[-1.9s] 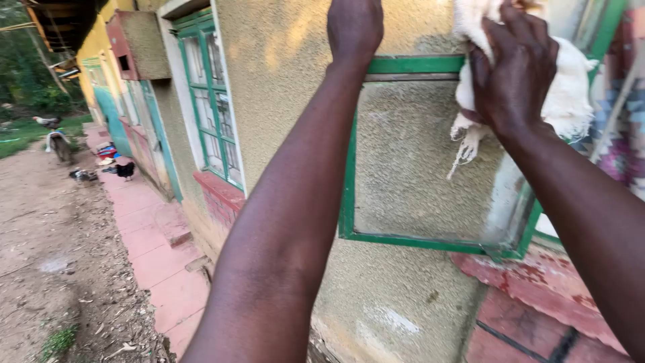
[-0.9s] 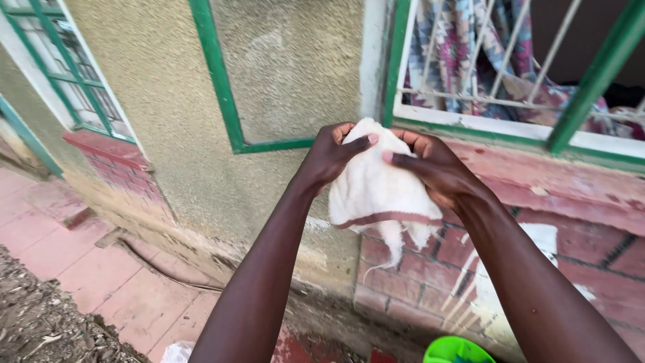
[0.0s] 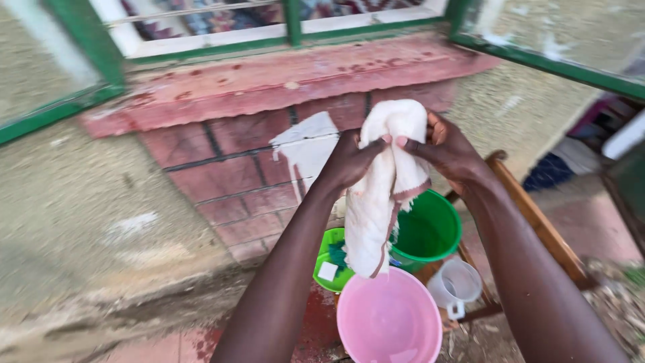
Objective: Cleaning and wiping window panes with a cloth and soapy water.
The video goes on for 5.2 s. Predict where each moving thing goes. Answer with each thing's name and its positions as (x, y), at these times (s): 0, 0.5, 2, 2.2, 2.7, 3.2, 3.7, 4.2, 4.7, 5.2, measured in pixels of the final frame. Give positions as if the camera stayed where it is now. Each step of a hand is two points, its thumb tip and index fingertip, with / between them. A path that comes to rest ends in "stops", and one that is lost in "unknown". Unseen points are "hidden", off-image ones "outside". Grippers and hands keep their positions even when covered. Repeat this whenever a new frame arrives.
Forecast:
white towel with brown stripe: (383, 176) (534, 216) (535, 232) stops
small cream washing rag: (355, 253) (355, 253) (355, 253) (355, 253) (355, 253) (347, 247) (366, 259) (382, 292) (378, 308) (376, 313)
left hand: (395, 143)/(396, 142) (551, 183)/(541, 157) (502, 193)/(497, 186) (447, 197)/(445, 192) (356, 251)/(354, 249) (348, 256)/(344, 251) (353, 252)/(353, 253) (374, 303)/(368, 301) (369, 305)/(372, 309) (368, 298)/(375, 304)
right hand: (402, 140)/(405, 110) (579, 191)/(581, 184) (522, 192)/(520, 187) (454, 205)/(451, 201) (361, 254)/(363, 247) (352, 249)/(353, 245) (377, 250)/(376, 252) (383, 310)/(382, 291) (382, 305)/(382, 303) (376, 307)/(375, 306)

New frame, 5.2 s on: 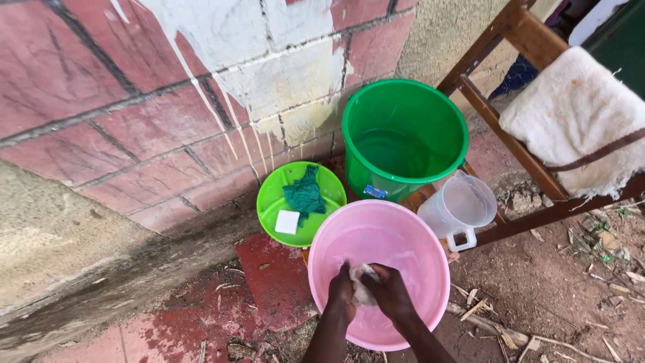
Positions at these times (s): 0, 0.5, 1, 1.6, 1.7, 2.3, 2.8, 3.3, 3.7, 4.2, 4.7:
small cream washing rag: (363, 282) (400, 274) (439, 226) (427, 249) (411, 251) (372, 265) (372, 284) (434, 255) (607, 200) hidden hidden
left hand: (347, 263)/(358, 269) (395, 237)/(400, 238) (442, 220)/(442, 173) (380, 258)/(382, 263) (366, 262)/(370, 270) (359, 268)/(366, 270) (357, 269)/(365, 270) (433, 217)/(430, 221) outside unknown
right hand: (362, 277)/(360, 274) (416, 259)/(400, 259) (443, 217)/(423, 215) (422, 253)/(423, 256) (409, 267)/(412, 258) (378, 279)/(379, 262) (371, 277)/(370, 277) (450, 248)/(442, 250) outside unknown

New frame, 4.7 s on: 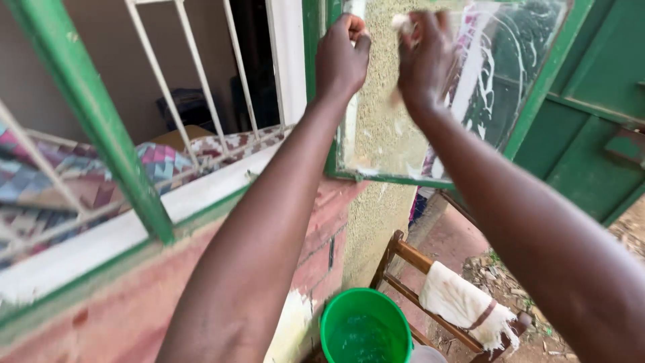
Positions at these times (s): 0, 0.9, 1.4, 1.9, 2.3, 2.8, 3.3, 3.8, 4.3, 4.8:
small cream washing rag: (403, 28) (345, 81) (409, 61) (428, 157) (472, 35) (508, 67) (486, 147) (370, 73) (462, 72) (345, 173)
left hand: (368, 35)/(363, 28) (322, 60)/(310, 51) (341, 69)/(326, 50) (361, 127)/(365, 120) (385, 77)/(387, 76) (388, 97)/(390, 94) (384, 119)/(384, 117) (341, 73)/(341, 77) (334, 95)/(332, 98) (319, 98)/(317, 105)
right hand: (402, 34)/(409, 18) (334, 106)/(335, 86) (404, 76)/(409, 63) (421, 148)/(435, 149) (471, 47)/(484, 33) (494, 68)/(513, 75) (478, 138)/(502, 142) (364, 99)/(370, 85) (448, 81)/(462, 72) (342, 178)/(345, 169)

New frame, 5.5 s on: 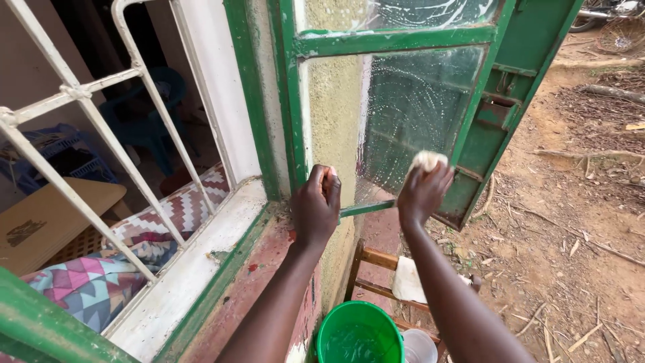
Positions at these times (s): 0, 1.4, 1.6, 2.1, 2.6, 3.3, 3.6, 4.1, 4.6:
small cream washing rag: (427, 161) (417, 154) (423, 195) (420, 334) outside outside outside outside outside
left hand: (334, 172)/(330, 177) (419, 173)/(411, 146) (423, 211)/(414, 206) (420, 328)/(413, 324) outside outside outside outside outside
right hand: (417, 163)/(432, 162) (426, 155)/(432, 150) (427, 196)/(433, 196) (423, 323)/(429, 319) outside outside outside outside outside

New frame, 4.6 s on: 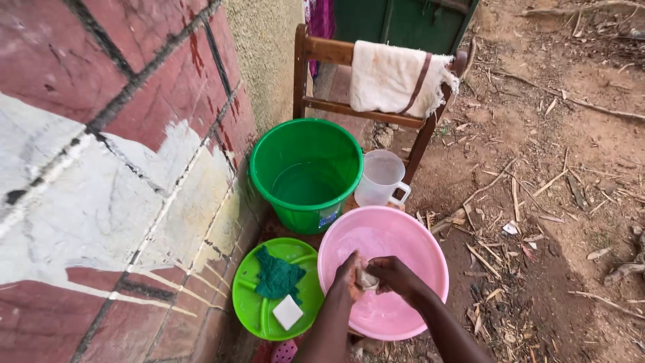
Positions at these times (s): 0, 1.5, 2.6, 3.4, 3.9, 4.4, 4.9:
small cream washing rag: (367, 277) hidden outside outside outside outside outside

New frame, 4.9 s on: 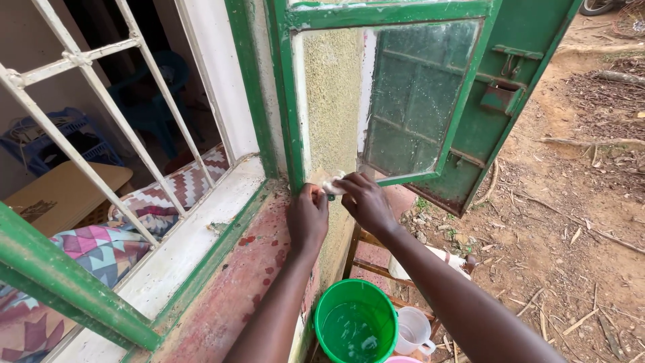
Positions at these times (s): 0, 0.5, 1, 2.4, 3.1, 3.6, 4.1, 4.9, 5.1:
small cream washing rag: (333, 186) (398, 223) (423, 327) outside outside (434, 300) (462, 61) outside outside
left hand: (323, 192)/(318, 195) (385, 234)/(378, 233) (421, 327)/(417, 326) outside outside (439, 288)/(433, 279) (455, 60)/(454, 32) outside outside
right hand: (345, 196)/(336, 182) (406, 215)/(399, 215) (423, 338)/(428, 311) outside outside (433, 307)/(429, 301) (454, 70)/(467, 54) outside outside

